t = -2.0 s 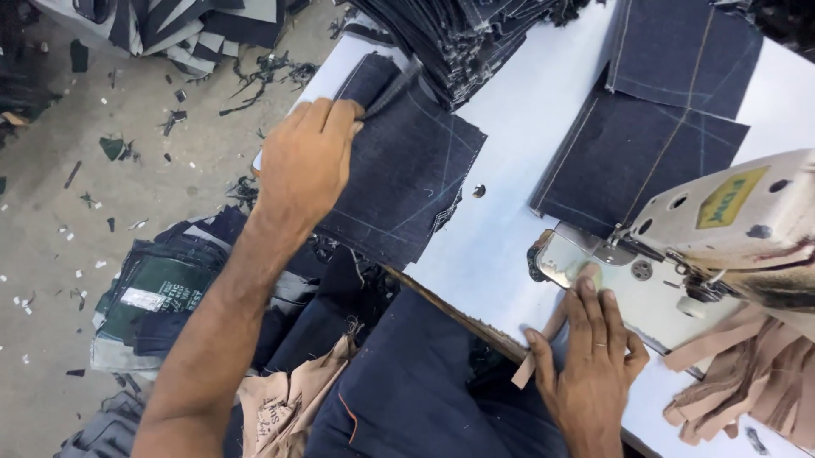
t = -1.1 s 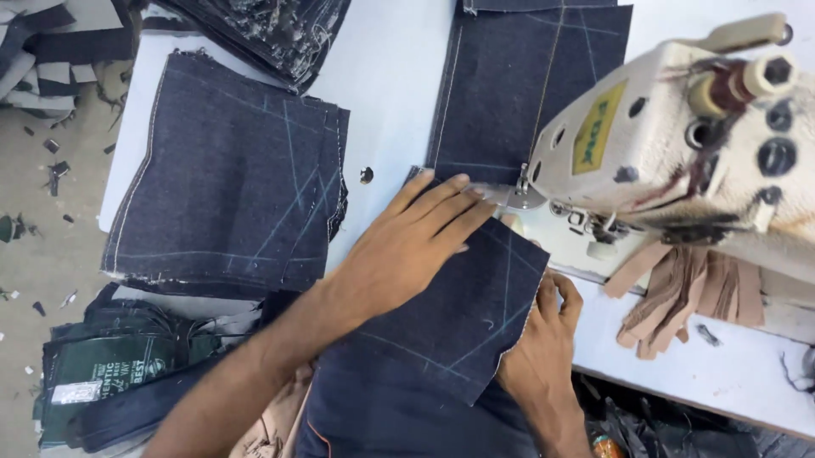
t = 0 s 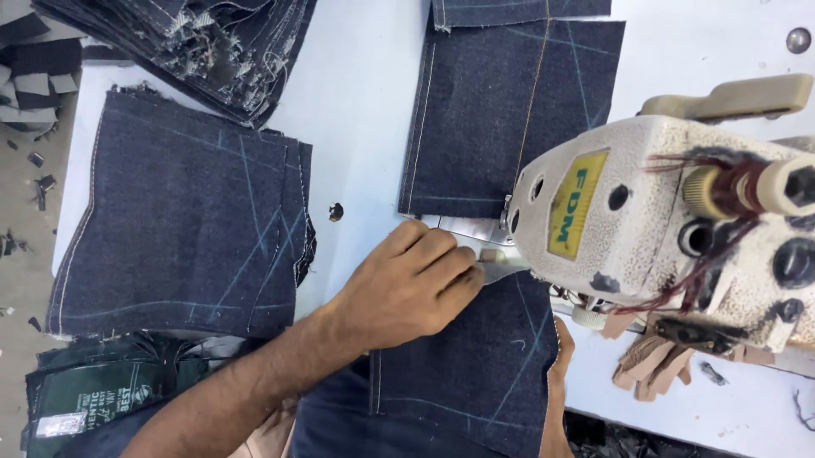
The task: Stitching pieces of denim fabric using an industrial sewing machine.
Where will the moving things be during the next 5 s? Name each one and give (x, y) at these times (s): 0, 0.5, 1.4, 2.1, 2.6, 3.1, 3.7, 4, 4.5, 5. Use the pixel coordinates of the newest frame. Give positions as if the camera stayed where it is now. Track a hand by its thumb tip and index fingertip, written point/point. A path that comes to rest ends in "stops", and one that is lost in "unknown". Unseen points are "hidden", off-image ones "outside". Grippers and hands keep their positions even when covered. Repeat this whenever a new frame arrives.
dark denim pocket piece with chalk lines: (465, 341) (466, 329) (464, 331) (458, 306) (461, 299) (466, 291) (466, 259) (464, 275) (465, 257) (464, 257)
tan fabric strip: (490, 257) hidden hidden hidden hidden hidden (452, 387) (452, 387) (447, 378) hidden
left hand: (468, 278)/(470, 272) (471, 260)/(475, 244) (455, 300)/(483, 269) (458, 297)/(482, 263) (476, 289)/(487, 249) (475, 275)/(489, 241) (427, 358)/(447, 339) (430, 368)/(451, 350) (432, 367)/(446, 346) (431, 367)/(443, 350)
right hand: (542, 327)/(537, 317) (537, 322)/(532, 325) (537, 335)/(531, 307) (481, 312)/(498, 271) (487, 299)/(506, 258) (491, 291)/(510, 247) (496, 386)/(505, 343) (465, 408)/(481, 393) (447, 391)/(462, 369) (450, 387)/(463, 364)

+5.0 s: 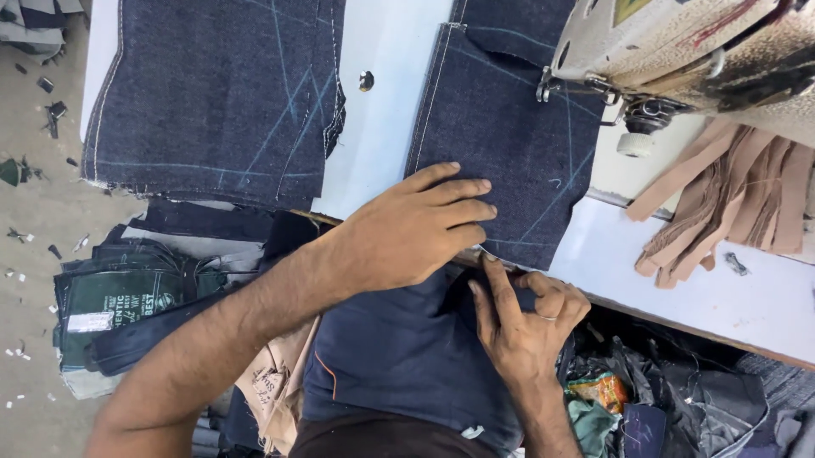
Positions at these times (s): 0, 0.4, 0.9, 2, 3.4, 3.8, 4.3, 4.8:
dark denim pocket piece with chalk lines: (503, 142) (503, 142) (507, 138) (520, 56) outside stops
left hand: (463, 248)/(475, 236) (458, 254)/(471, 236) (462, 246)/(490, 227) (492, 178)/(514, 154) (498, 201)/(511, 179) (494, 235)/(508, 215) stops
right hand: (476, 287)/(493, 260) (479, 290)/(494, 263) (489, 284)/(511, 244) (513, 206)/(537, 165) (690, 203)/(719, 195) (760, 179)/(785, 182) (714, 168)/(735, 185) (728, 169)/(721, 174)

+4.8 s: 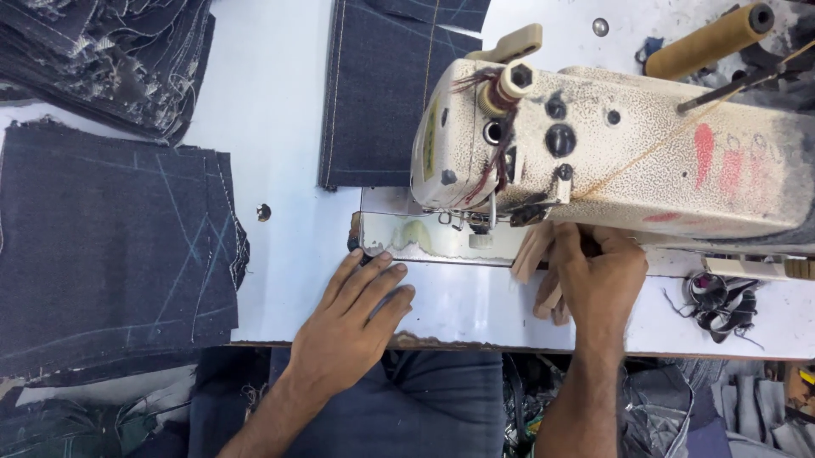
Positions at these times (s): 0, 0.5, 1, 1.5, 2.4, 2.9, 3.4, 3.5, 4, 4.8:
tan fabric strip: hidden hidden hidden hidden hidden (621, 275) (605, 295) (566, 315) (498, 340) (411, 314)
left hand: (399, 315)/(405, 293) (402, 315)/(405, 292) (445, 307)/(452, 276) (535, 269)/(557, 236) (551, 236)/(547, 213) (552, 215)/(543, 202) (574, 205)/(564, 189) (581, 200)/(572, 180) (515, 269)/(517, 244) (407, 321)/(421, 274)
right hand: (565, 222)/(564, 225) (565, 226)/(568, 223) (568, 225)/(568, 229) (568, 224)/(566, 222) (570, 227)/(565, 223) (670, 271)/(655, 269) (623, 311)/(620, 301) (584, 328)/(593, 316) (507, 345)/(504, 318) (413, 318)/(417, 298)

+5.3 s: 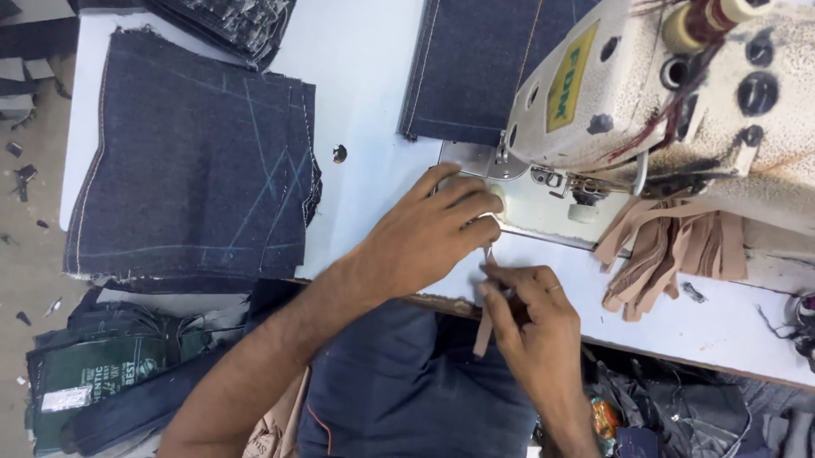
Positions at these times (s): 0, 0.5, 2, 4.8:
dark denim pocket piece with chalk lines: (194, 165) (194, 165) (424, 274) (476, 252)
tan fabric strip: (489, 286) (496, 206) (470, 310) hidden
left hand: (476, 237)/(488, 229) (499, 188)/(498, 156) (392, 251)/(365, 189) (493, 186)/(501, 169)
right hand: (488, 289)/(491, 265) (473, 279)/(484, 242) (480, 270)/(495, 228) unknown

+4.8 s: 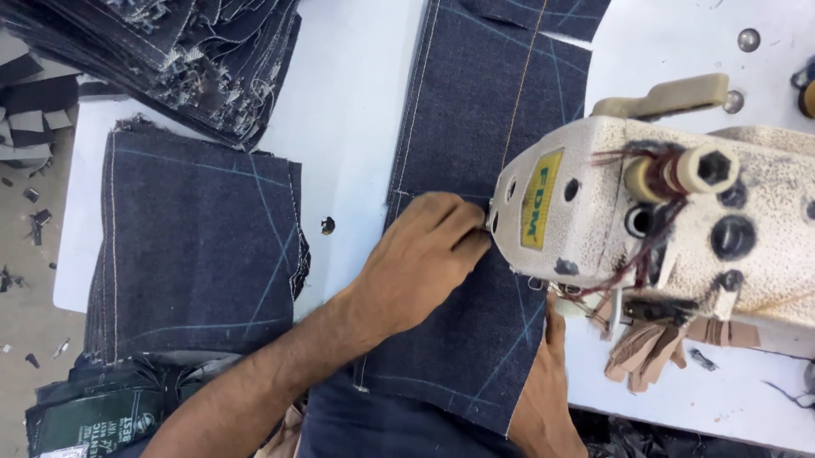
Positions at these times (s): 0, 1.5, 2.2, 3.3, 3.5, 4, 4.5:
dark denim pocket piece with chalk lines: (458, 312) (450, 297) (455, 284) (451, 278) (449, 278) (448, 275) (450, 268)
left hand: (471, 248)/(479, 230) (473, 294)/(474, 248) (471, 281)/(475, 240) (430, 379)/(435, 355) (427, 373)/(432, 355) (431, 384)/(435, 354) (437, 374)/(440, 357)

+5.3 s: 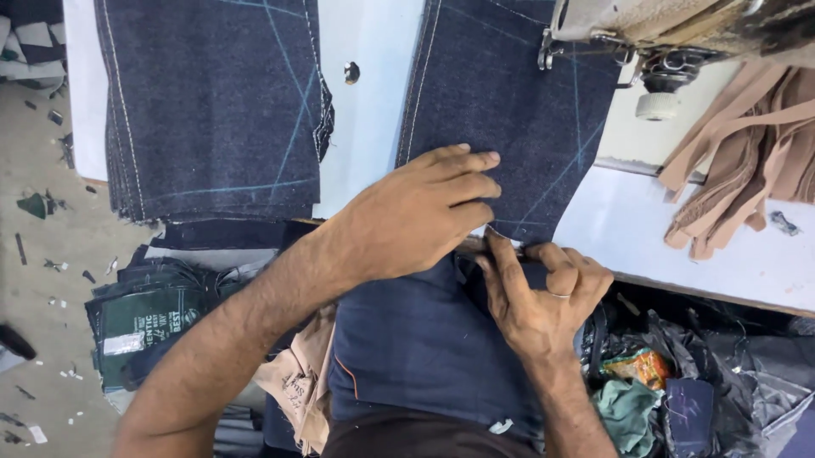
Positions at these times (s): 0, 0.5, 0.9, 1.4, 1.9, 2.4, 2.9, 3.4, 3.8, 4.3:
dark denim pocket piece with chalk lines: (503, 114) (504, 116) (504, 122) (507, 102) (511, 36) outside outside (600, 14) outside outside
left hand: (474, 232)/(481, 215) (471, 245)/(490, 216) (476, 243)/(495, 220) (479, 228)/(503, 205) (488, 166)/(512, 147) (518, 105)/(531, 83) outside outside outside outside
right hand: (483, 258)/(497, 237) (499, 257)/(525, 226) (506, 265)/(524, 223) (509, 254)/(530, 209) (518, 205)/(541, 157) (544, 138)/(569, 99) (570, 109)/(588, 70) (527, 182)/(559, 142) (536, 188)/(565, 150) (543, 189)/(567, 150)

